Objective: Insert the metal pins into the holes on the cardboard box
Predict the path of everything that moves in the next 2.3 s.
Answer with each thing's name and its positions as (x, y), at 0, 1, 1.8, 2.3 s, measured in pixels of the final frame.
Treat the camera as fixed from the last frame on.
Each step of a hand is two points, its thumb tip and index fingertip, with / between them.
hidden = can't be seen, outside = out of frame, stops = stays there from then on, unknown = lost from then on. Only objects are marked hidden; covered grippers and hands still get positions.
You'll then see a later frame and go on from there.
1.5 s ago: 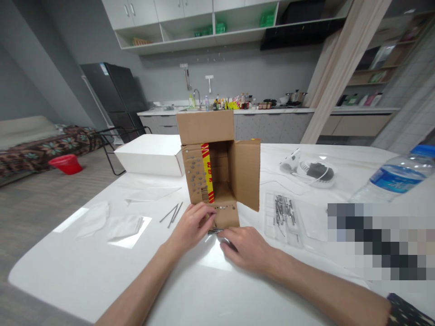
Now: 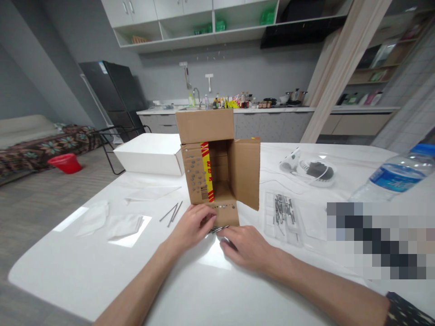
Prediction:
left hand: (214, 217)/(215, 220) (214, 224)/(214, 227) (214, 232)/(214, 234) (212, 233)/(211, 235)

